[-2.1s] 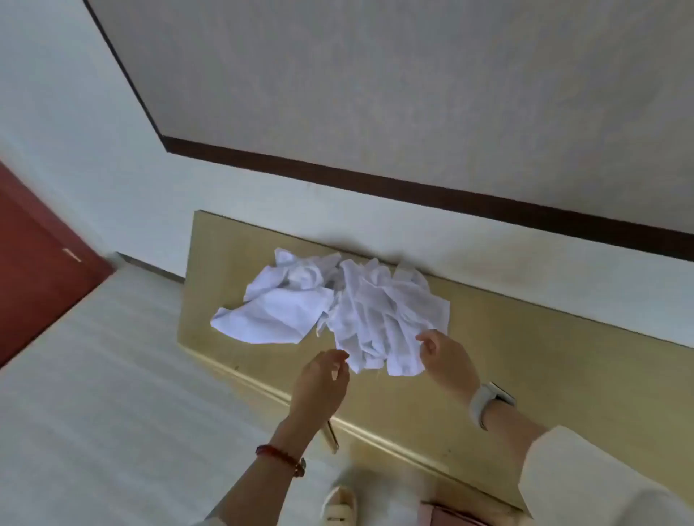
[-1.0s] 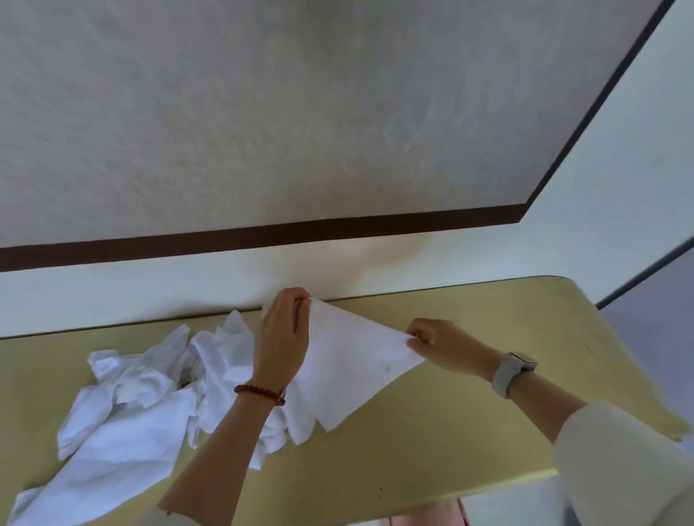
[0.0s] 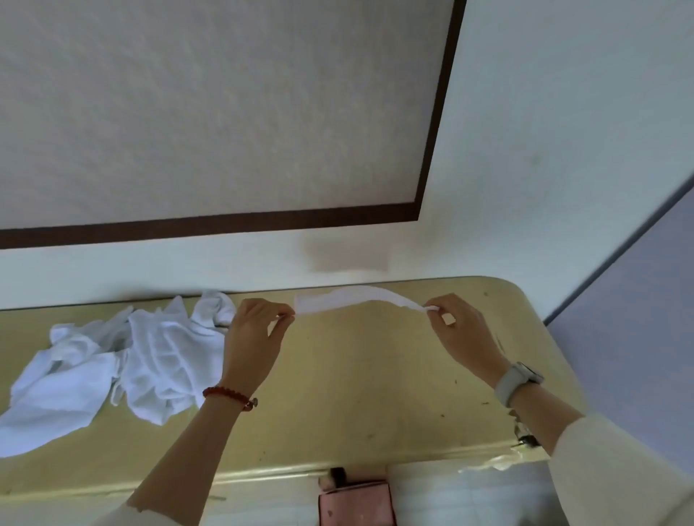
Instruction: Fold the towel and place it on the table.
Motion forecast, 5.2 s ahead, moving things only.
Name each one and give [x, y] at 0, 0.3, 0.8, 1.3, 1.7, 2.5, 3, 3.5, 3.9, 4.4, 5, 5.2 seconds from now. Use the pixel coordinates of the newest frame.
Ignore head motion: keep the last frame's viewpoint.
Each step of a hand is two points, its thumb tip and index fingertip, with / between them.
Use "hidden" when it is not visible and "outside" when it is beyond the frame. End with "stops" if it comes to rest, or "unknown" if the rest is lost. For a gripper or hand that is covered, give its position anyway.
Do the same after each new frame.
small white towel: [356, 295] [356, 402] [358, 405] [357, 400] [357, 397] [356, 393] [356, 395] [357, 393] [358, 390] [361, 392] [330, 385] [326, 384]
left hand: [288, 317]/[290, 314] [296, 439]/[302, 442] [305, 381]/[305, 380] [304, 368]/[304, 366] [307, 364]/[305, 364] [309, 360]/[311, 353] [341, 364]/[343, 367] [340, 364]/[344, 368] [336, 375]/[338, 365] [342, 386]/[338, 366] [294, 376]/[301, 368] [339, 415]/[339, 408]
right hand: [433, 308]/[425, 310] [425, 440]/[421, 438] [423, 386]/[420, 385] [414, 369]/[412, 368] [417, 371]/[412, 367] [408, 366]/[405, 356] [372, 376]/[372, 371] [372, 364]/[371, 368] [376, 380]/[374, 368] [381, 380]/[384, 368] [382, 399]/[376, 394] [384, 401]/[385, 401]

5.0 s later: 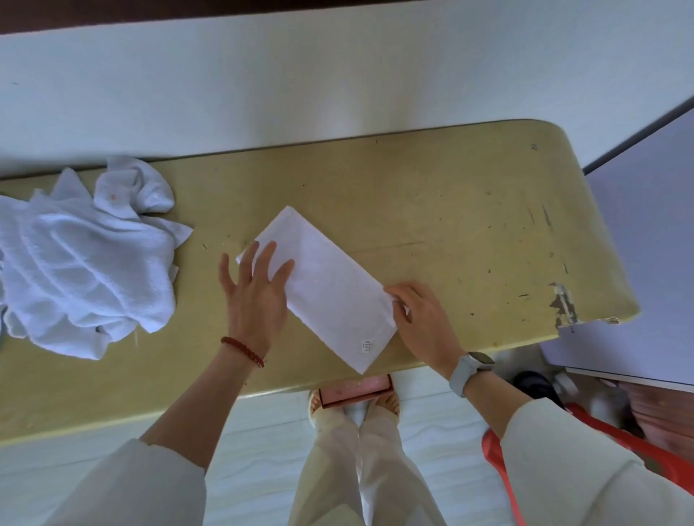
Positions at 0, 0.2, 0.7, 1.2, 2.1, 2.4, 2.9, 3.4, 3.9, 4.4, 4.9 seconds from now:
small white towel: [325, 287] [319, 286] [313, 271] [311, 276] [321, 278] [327, 281] [331, 286] [335, 292] [337, 294] [345, 295] [340, 274]
left hand: [273, 279]/[282, 265] [343, 326]/[340, 315] [348, 344]/[347, 331] [332, 351]/[335, 344] [330, 358]/[337, 350] [329, 361]/[334, 358] [333, 363]/[337, 356] [329, 372]/[335, 371] [315, 377]/[334, 377] [324, 360]/[335, 346] [290, 267]/[297, 252]
right hand: [396, 299]/[386, 292] [397, 301]/[398, 299] [387, 304]/[390, 304] [385, 305]/[377, 297] [394, 319]/[383, 322] [393, 330]/[389, 329] [393, 343]/[391, 344] [393, 357]/[391, 358] [408, 370]/[394, 352] [404, 351]/[393, 342] [379, 245]/[369, 241]

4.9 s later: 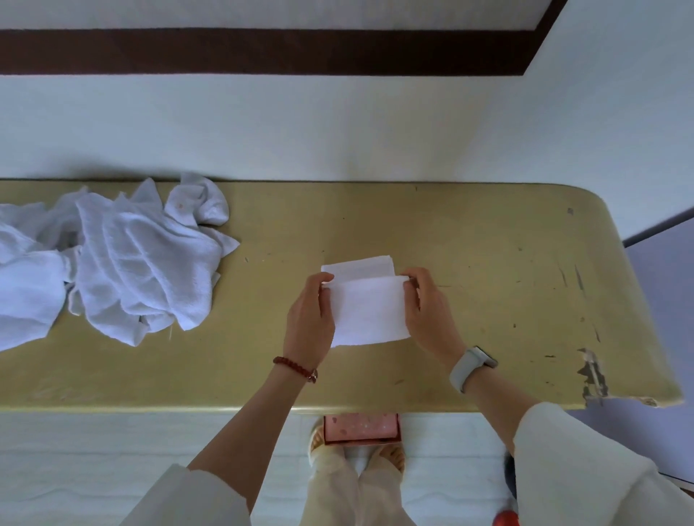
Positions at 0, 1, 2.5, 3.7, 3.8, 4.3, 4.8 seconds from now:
small white towel: [365, 304] [356, 288] [363, 289] [367, 289] [365, 286] [325, 292] outside
left hand: [320, 289]/[329, 276] [313, 264]/[316, 263] [350, 292]/[338, 267] [345, 308]/[337, 281] [341, 305]/[334, 279] [263, 289]/[297, 291] outside
right hand: [407, 281]/[398, 277] [381, 244]/[378, 241] [374, 286]/[389, 260] [395, 268]/[392, 267] [394, 266]/[390, 278] [349, 252]/[328, 246] [161, 511]/[150, 509]

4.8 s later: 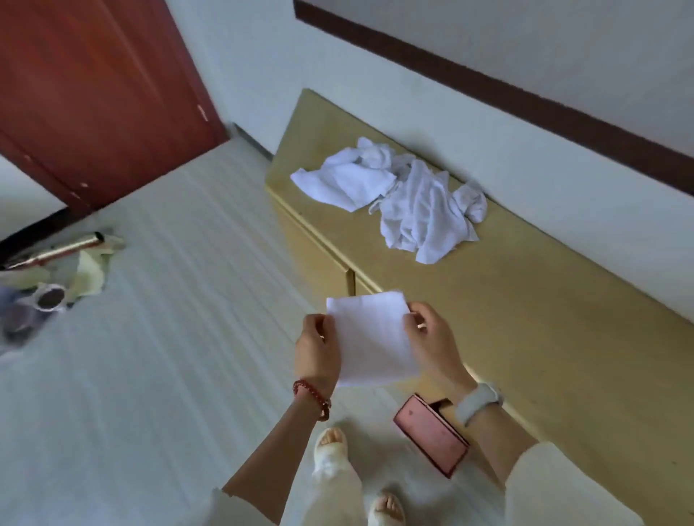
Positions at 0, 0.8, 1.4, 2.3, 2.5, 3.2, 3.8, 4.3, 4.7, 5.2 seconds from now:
small white towel: [371, 337] outside outside outside outside outside outside outside outside hidden
left hand: [324, 315]/[330, 322] outside outside outside outside outside outside outside outside outside
right hand: [406, 316]/[399, 313] outside outside outside outside outside outside outside outside outside

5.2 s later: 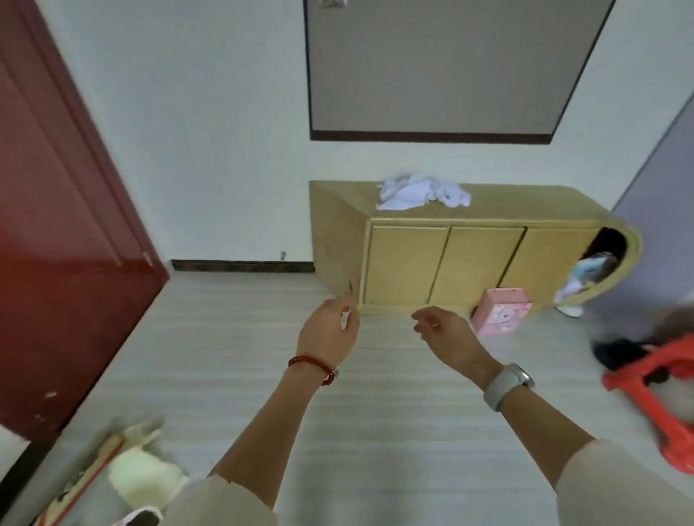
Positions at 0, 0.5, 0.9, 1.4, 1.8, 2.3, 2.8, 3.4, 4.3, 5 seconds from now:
small white towel: [406, 197] [406, 197] [406, 197] [406, 197] [419, 180] [477, 126] [552, 147] [553, 159] [519, 216] [517, 215]
left hand: [353, 309]/[354, 302] [419, 199]/[420, 198] [422, 172]/[422, 173] [412, 185]/[411, 185] [418, 168]/[418, 164] [486, 121]/[486, 121] [535, 139]/[534, 142] [533, 157]/[532, 162] [502, 196]/[502, 197] [513, 197]/[513, 200]
right hand: [419, 320]/[408, 318] [463, 214]/[456, 216] [455, 182]/[449, 183] [428, 182]/[426, 179] [428, 163]/[426, 165] [496, 111]/[493, 110] [587, 129]/[585, 131] [581, 170]/[579, 170] [555, 209]/[553, 211] [538, 207]/[537, 206]

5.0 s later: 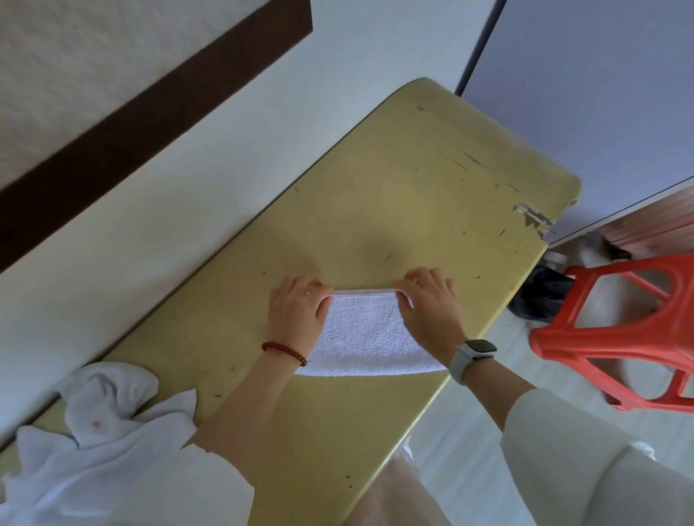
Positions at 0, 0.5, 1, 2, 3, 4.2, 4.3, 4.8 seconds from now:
small white towel: [365, 334] [363, 331] [363, 327] [364, 323] [358, 321] [341, 313] [343, 316] [361, 336]
left hand: [325, 295]/[327, 295] [330, 291]/[331, 301] [329, 287]/[334, 300] [324, 291]/[330, 280] [338, 339]/[336, 340] [342, 402]/[340, 385] [349, 408]/[336, 390] [344, 404]/[339, 399]
right hand: [403, 295]/[399, 290] [390, 286]/[388, 294] [391, 286]/[389, 287] [398, 297]/[384, 280] [436, 325]/[428, 313] [419, 373]/[409, 365] [417, 377]/[409, 372] [421, 386]/[405, 374]

